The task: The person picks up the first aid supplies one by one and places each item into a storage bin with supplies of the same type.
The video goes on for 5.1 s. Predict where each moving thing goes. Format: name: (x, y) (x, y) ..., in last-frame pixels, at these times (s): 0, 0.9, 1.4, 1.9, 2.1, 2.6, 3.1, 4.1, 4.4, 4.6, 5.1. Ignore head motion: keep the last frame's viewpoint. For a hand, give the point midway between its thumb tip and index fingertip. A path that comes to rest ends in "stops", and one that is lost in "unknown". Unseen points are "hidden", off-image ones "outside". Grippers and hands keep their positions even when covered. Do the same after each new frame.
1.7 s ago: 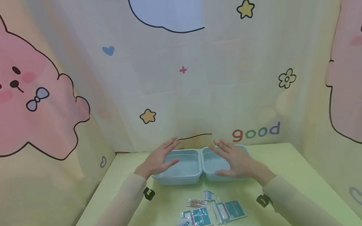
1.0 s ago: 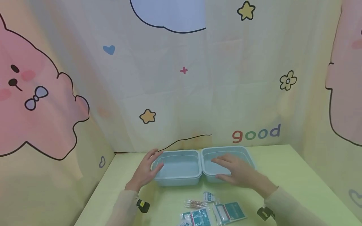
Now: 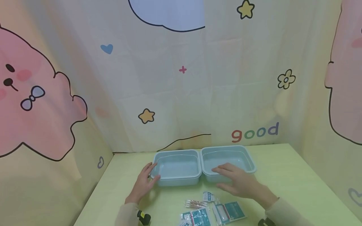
right hand: (215, 175) (217, 185) (218, 190) (218, 191) (218, 192) (220, 197) (223, 204) stops

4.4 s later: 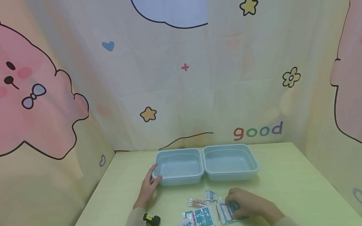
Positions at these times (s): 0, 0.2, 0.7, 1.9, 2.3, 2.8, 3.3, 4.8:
teal and white flat packet: (232, 212) (232, 212) (233, 213) (235, 214) (234, 212) (235, 210) (233, 205) (221, 187)
right hand: (228, 205) (228, 206) (228, 206) (229, 207) (229, 205) (230, 201) (227, 198) (218, 180)

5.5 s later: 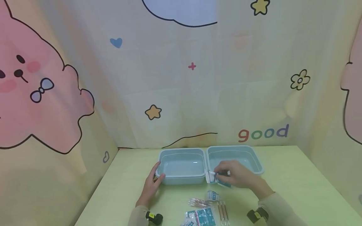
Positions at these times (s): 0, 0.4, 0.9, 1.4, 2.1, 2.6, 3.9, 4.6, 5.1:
teal and white flat packet: (218, 179) (213, 175) (209, 173) (205, 169) (203, 165) (202, 160) (197, 159) (195, 160) (193, 161)
right hand: (216, 173) (212, 170) (207, 167) (205, 164) (202, 160) (202, 156) (198, 155) (196, 156) (194, 157)

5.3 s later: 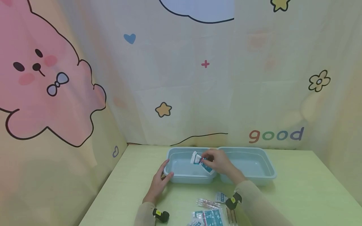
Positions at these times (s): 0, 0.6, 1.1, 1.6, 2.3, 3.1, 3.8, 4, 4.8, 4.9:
teal and white flat packet: (202, 161) (199, 165) (198, 166) (198, 165) (197, 171) stops
right hand: (203, 157) (200, 159) (200, 161) (200, 161) (200, 160) (200, 160) (199, 163) (199, 165) (197, 171) (197, 172)

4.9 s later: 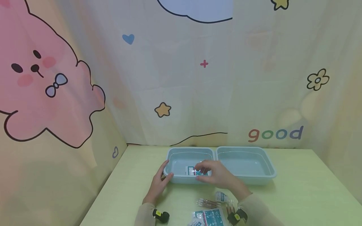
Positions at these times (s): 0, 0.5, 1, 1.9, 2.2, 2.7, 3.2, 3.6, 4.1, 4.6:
right hand: (197, 171) (196, 173) (196, 175) (196, 180) (195, 181) (195, 183) (196, 185) stops

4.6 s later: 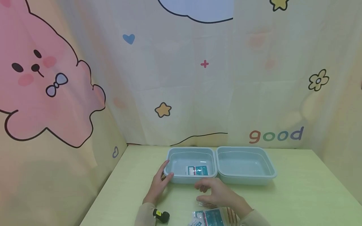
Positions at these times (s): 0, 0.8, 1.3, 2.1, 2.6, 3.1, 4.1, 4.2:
right hand: (197, 188) (197, 191) (196, 193) (195, 202) (194, 208) (195, 214) unknown

